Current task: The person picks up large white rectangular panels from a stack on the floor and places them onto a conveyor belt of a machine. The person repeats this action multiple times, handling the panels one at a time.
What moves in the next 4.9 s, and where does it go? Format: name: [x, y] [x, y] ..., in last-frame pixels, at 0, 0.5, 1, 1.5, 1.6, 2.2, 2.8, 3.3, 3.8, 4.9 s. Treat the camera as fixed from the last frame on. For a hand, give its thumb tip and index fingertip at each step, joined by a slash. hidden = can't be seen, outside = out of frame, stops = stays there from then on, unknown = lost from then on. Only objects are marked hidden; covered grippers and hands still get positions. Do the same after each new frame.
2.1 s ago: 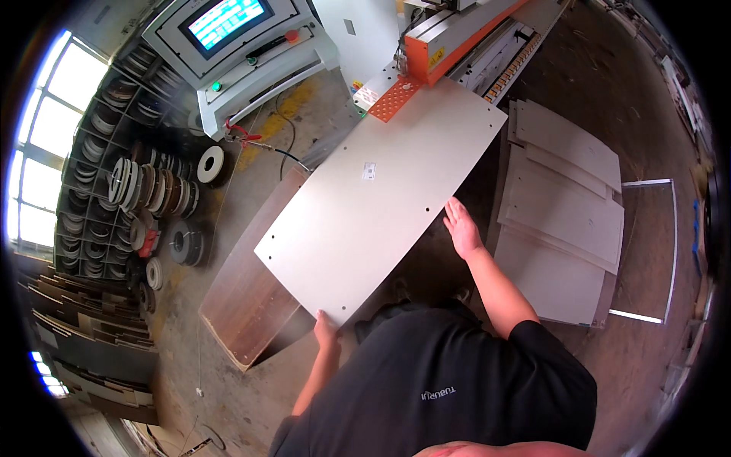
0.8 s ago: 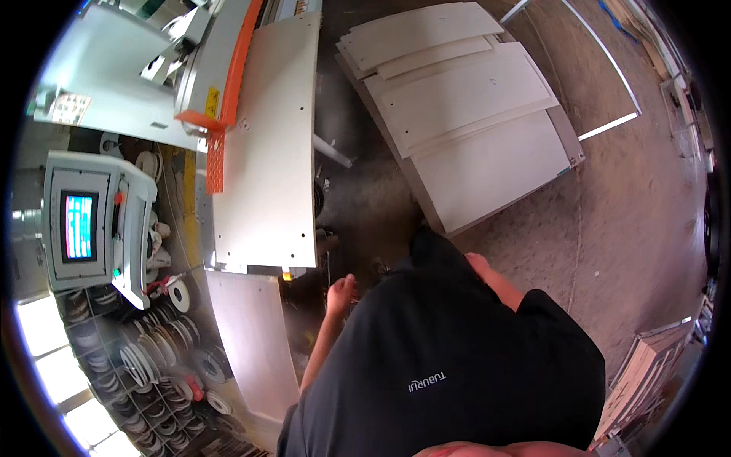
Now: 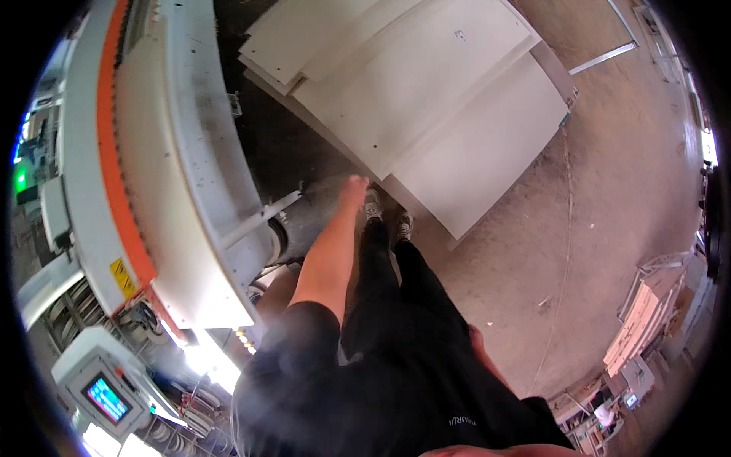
narrow white panel with drilled holes: [417, 80] [425, 79] [430, 107] [381, 272] [363, 262] [321, 307] [258, 372] [256, 386] [250, 387] [216, 363]
left hand: [370, 176]/[362, 175] [368, 145]/[358, 146] [364, 203]/[359, 195] [328, 340]/[326, 329] [320, 356]/[321, 348] [301, 382]/[314, 377] [321, 410]/[325, 403] [326, 408]/[334, 406] [331, 402]/[319, 408] [298, 377]/[279, 379]
right hand: [455, 325]/[453, 324] [434, 340]/[432, 340] [450, 312]/[450, 309] [448, 208]/[443, 211] [438, 207]/[434, 211] [403, 237]/[402, 239] [298, 340]/[305, 333] [271, 356]/[270, 333] [258, 354]/[255, 332] [425, 284]/[429, 281]

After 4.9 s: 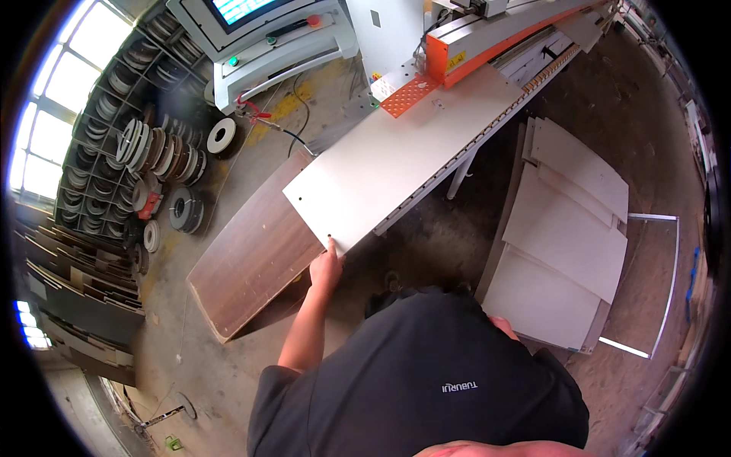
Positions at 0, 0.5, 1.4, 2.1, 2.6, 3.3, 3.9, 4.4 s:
narrow white panel with drilled holes: [400, 154] [437, 125] [564, 33] stops
narrow white panel with drilled holes: [580, 160] [580, 160] [580, 160] [579, 168] [577, 183] [574, 199] [506, 207] [433, 210]
left hand: [343, 258]/[328, 238] [369, 226]/[361, 208] [492, 220]/[489, 220] [533, 156]/[524, 153] [528, 195]/[522, 194] [495, 212]/[494, 220] [414, 227]/[422, 239] [305, 271]/[315, 275]
right hand: [486, 316]/[483, 319] [504, 301]/[502, 304] [510, 326]/[505, 326] [514, 315]/[507, 321] [525, 308]/[519, 314] [552, 248]/[544, 250] [532, 241]/[526, 244] [519, 218]/[512, 219]

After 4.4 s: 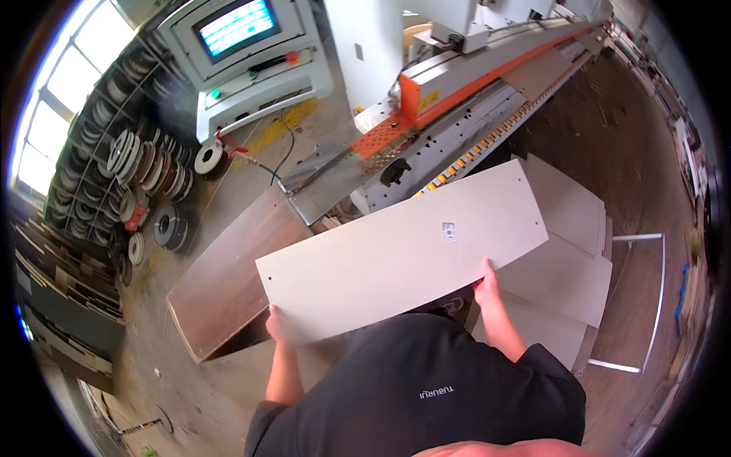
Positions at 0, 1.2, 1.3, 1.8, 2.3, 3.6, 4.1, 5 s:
narrow white panel with drilled holes: [400, 251] [316, 233] [321, 228] [341, 210] [358, 195] [548, 96] stops
left hand: [275, 305]/[285, 309] [254, 341]/[236, 332] [258, 340]/[241, 329] [281, 322]/[266, 302] [313, 297]/[297, 274] [451, 272]/[448, 266] [498, 231]/[495, 234] [519, 201]/[509, 196]
right hand: [488, 258]/[481, 258] [390, 234]/[389, 229] [396, 229]/[395, 223] [430, 210]/[425, 208] [455, 332]/[453, 340] [515, 333]/[497, 337] [475, 357]/[466, 361] [473, 352]/[462, 357]

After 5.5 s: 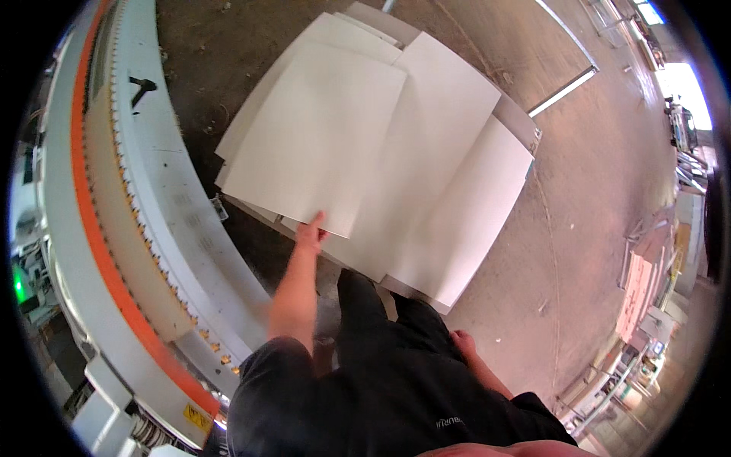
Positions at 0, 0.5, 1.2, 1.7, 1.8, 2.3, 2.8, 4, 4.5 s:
short plain white panel: [318, 135] [376, 283] [357, 360] [333, 412] [332, 421] [326, 438] [321, 449] [283, 434] [110, 246]
left hand: [323, 214]/[318, 213] [360, 334]/[356, 331] [348, 410]/[358, 414] [357, 435]/[361, 428] [362, 438]/[365, 431] [384, 441]/[390, 429] [378, 444]/[382, 436] [337, 426]/[344, 418] [346, 397]/[353, 393]
right hand: [451, 333]/[452, 334] [433, 275]/[429, 275] [405, 311]/[404, 313] [398, 370]/[398, 365] [389, 381]/[391, 376] [364, 406]/[365, 401] [359, 432]/[349, 414] [435, 326]/[439, 323] [442, 310]/[444, 307]

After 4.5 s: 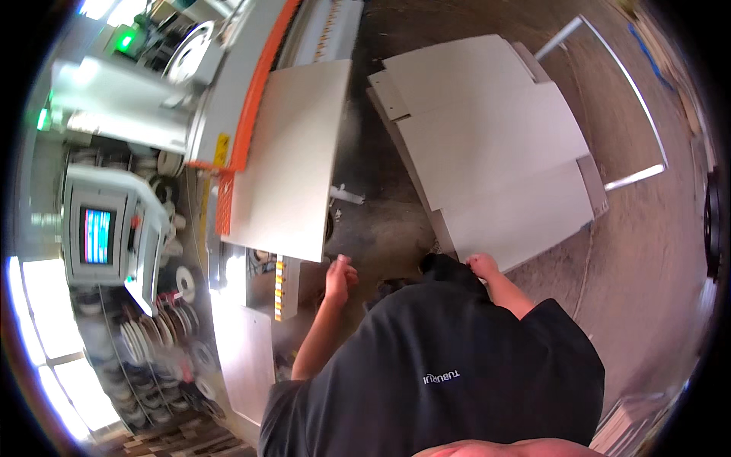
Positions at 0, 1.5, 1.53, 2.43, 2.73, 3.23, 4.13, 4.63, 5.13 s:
large plain white panel: [497, 149] [487, 138] [487, 138] [428, 200] [398, 235] [316, 299] [254, 349] [259, 333] [276, 302]
left hand: [343, 257]/[349, 262] [424, 215]/[421, 216] [422, 218]/[420, 218] [309, 290]/[325, 291] [304, 327]/[317, 327] [305, 380]/[312, 375] [310, 418]/[319, 416] [312, 411]/[321, 410] [309, 389]/[319, 387]
right hand: [469, 260]/[470, 264] [472, 307]/[471, 311] [473, 304]/[472, 309] [497, 239]/[487, 234] [496, 239]/[485, 233] [432, 244]/[418, 236] [327, 305]/[337, 308] [326, 285]/[337, 286] [330, 242]/[338, 246]

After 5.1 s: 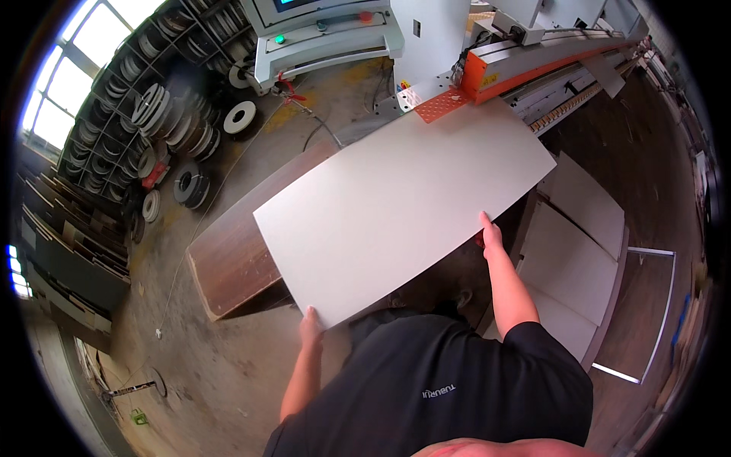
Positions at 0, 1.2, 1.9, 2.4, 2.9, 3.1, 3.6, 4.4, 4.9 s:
large plain white panel: [402, 208] [470, 159] [603, 155] stops
large plain white panel: [568, 260] [568, 260] [568, 260] [568, 260] [549, 270] [552, 269] [556, 275] [494, 261] [485, 262]
left hand: [310, 308]/[319, 314] [403, 246]/[409, 257] [472, 273]/[468, 277] [516, 270]/[512, 272] [516, 258]/[514, 257] [518, 257]/[513, 257] [529, 283]/[522, 280] [476, 262]/[472, 272] [428, 256]/[432, 269]
right hand: [482, 214]/[478, 222] [484, 334]/[475, 341] [502, 347]/[494, 351] [477, 376]/[468, 377] [452, 374]/[443, 374] [451, 375]/[442, 375] [467, 372]/[461, 372] [519, 325]/[508, 319] [528, 319]/[522, 308]

